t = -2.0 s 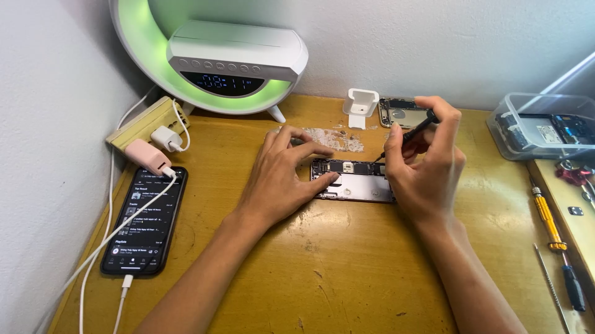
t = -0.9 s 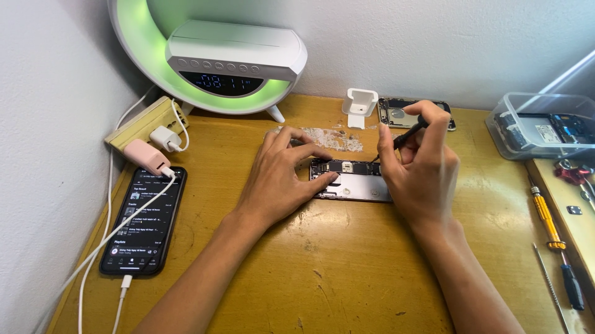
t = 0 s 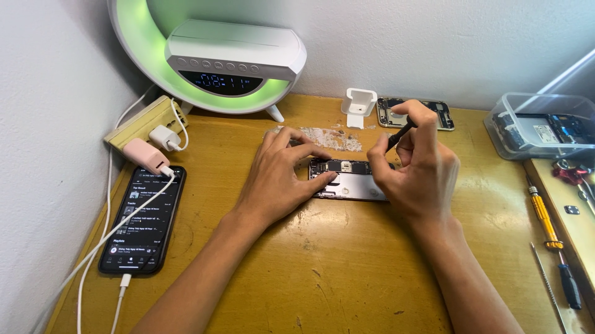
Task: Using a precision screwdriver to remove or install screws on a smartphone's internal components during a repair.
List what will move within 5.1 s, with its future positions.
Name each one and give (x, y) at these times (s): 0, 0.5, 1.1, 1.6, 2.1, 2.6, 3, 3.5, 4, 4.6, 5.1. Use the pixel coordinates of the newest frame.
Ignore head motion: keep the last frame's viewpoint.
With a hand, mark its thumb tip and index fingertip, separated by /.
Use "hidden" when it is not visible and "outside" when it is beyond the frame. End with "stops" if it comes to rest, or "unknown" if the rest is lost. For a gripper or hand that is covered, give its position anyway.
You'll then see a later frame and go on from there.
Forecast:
black precision screwdriver: (396, 138) (394, 139) (397, 138) (402, 136) (379, 137) (374, 141) (375, 141) (403, 136) (424, 139) (419, 141) (414, 142)
left hand: (334, 175)/(332, 159) (334, 175)/(330, 159) (334, 175)/(332, 159) (333, 174)/(331, 159) (336, 176)/(327, 142) (339, 178)/(331, 146) (340, 177)/(334, 150) (339, 175)/(332, 150) (337, 176)/(331, 157) stops
right hand: (386, 140)/(398, 111) (380, 131)/(399, 110) (388, 137)/(399, 103) (391, 130)/(406, 105) (363, 135)/(394, 127) (360, 139)/(389, 133) (359, 139)/(388, 133) (388, 124)/(416, 120) (417, 129)/(431, 120) (411, 133)/(422, 123) (404, 134)/(416, 122)

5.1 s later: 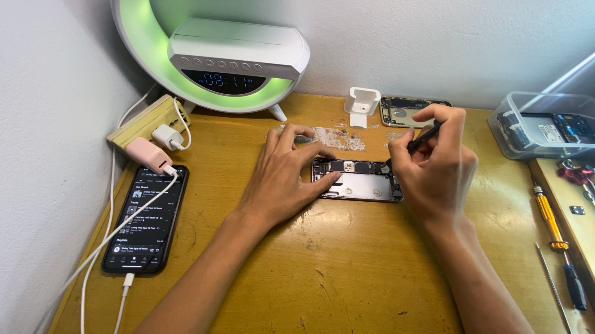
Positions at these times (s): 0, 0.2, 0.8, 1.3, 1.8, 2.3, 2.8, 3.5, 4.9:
black precision screwdriver: (418, 142) (409, 143) (402, 146) (401, 146) (402, 145) (414, 143) (380, 139) (376, 142) (424, 141)
left hand: (338, 176)/(334, 160) (337, 176)/(335, 162) (338, 177)/(335, 162) (333, 170)/(334, 159) (334, 169)/(333, 159) (334, 169)/(334, 159) (339, 168)/(334, 140) (344, 173)/(337, 146) (340, 171)/(334, 144)
right hand: (408, 134)/(420, 121) (402, 131)/(406, 114) (386, 128)/(401, 128) (391, 133)/(396, 124) (393, 142)/(397, 121) (402, 141)/(414, 120) (370, 142)/(392, 130) (364, 146)/(385, 134) (414, 133)/(433, 123)

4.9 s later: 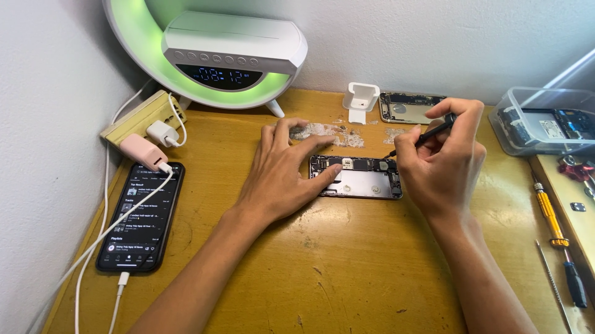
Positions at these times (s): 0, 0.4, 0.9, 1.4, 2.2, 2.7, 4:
black precision screwdriver: (424, 137) (419, 137) (403, 134) (399, 134) (401, 133) (402, 133) (386, 134)
left hand: (339, 168)/(333, 141) (333, 168)/(324, 150) (335, 170)/(326, 159) (335, 169)/(325, 157) (333, 169)/(325, 158) (333, 169)/(325, 157) (343, 171)/(334, 137)
right hand: (414, 129)/(434, 118) (412, 129)/(430, 119) (377, 125)/(408, 101) (379, 126)/(402, 103) (393, 138)/(404, 105) (384, 122)/(405, 105) (372, 132)/(401, 120)

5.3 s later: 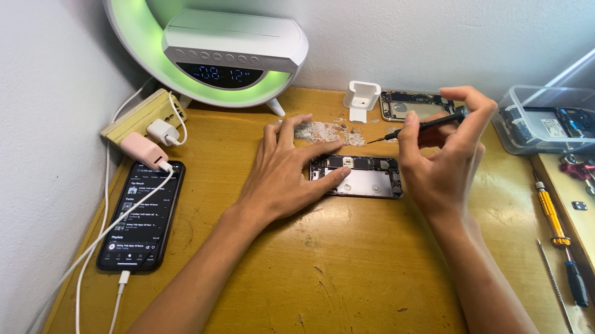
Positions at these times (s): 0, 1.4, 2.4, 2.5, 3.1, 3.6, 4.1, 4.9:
black precision screwdriver: (421, 127) (422, 138) (425, 137) (425, 138) (422, 139) (408, 143) stops
left hand: (347, 172)/(340, 143) (355, 183)/(354, 144) (342, 175)/(344, 150) (340, 175)/(342, 153) stops
right hand: (410, 114)/(443, 100) (412, 128)/(427, 116) (416, 128)/(429, 117) (416, 129)/(429, 116) (414, 129)/(427, 115) (401, 132)/(406, 126) (396, 148)/(402, 117) (385, 130)/(403, 115)

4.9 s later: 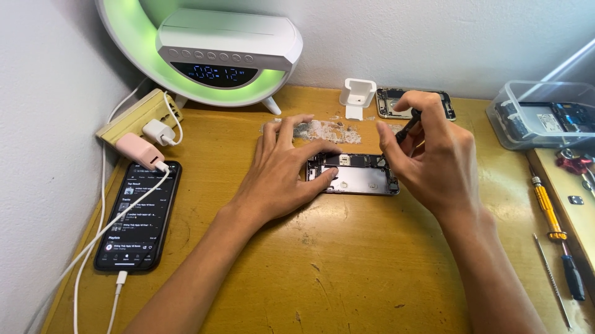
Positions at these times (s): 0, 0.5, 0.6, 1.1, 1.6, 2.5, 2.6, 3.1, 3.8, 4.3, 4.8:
black precision screwdriver: (402, 135) (405, 132) (411, 128) (451, 120) (468, 125) (463, 123) (464, 122) (461, 122) (460, 122) (461, 122) (447, 119)
left hand: (334, 173)/(337, 155) (336, 174)/(339, 155) (335, 174)/(339, 154) (337, 159)/(335, 152) (373, 165)/(364, 164) (346, 161)/(366, 162) (344, 161)/(363, 161) (348, 133)/(338, 137) (335, 137)/(328, 139) (340, 128)/(331, 128) (371, 158)/(362, 152)
right hand: (380, 127)/(398, 111) (389, 137)/(397, 102) (393, 130)/(408, 102) (446, 114)/(475, 93) (463, 118)/(495, 101) (459, 116)/(490, 97) (460, 114)/(490, 98) (459, 115)/(488, 97) (457, 115)/(486, 97) (458, 115)/(492, 97) (441, 105)/(466, 94)

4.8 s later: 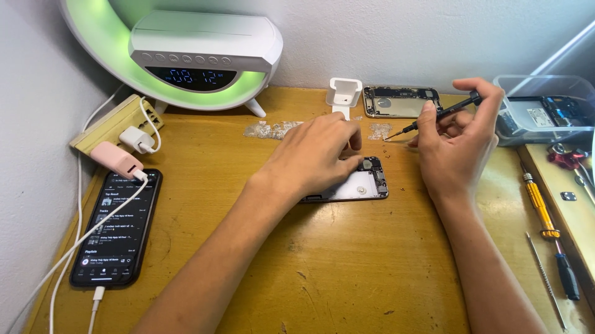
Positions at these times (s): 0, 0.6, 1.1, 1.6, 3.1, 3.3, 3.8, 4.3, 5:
black precision screwdriver: (435, 117) (432, 118) (432, 140) (420, 161) (422, 161) (422, 161) (434, 161) (432, 161) (424, 162)
left hand: (359, 159)/(350, 153) (361, 170)/(355, 157) (360, 177)/(358, 154) (366, 184)/(359, 177) (365, 185)/(358, 180) (366, 187)/(358, 179) (361, 183)/(357, 170) (359, 186)/(355, 173) (370, 191)/(360, 182)
right hand: (428, 102)/(453, 91) (423, 103)/(448, 92) (426, 125)/(452, 111) (413, 144)/(440, 129) (412, 143)/(445, 130) (412, 143)/(445, 130) (419, 148)/(448, 131) (417, 148)/(444, 132) (413, 144)/(448, 132)

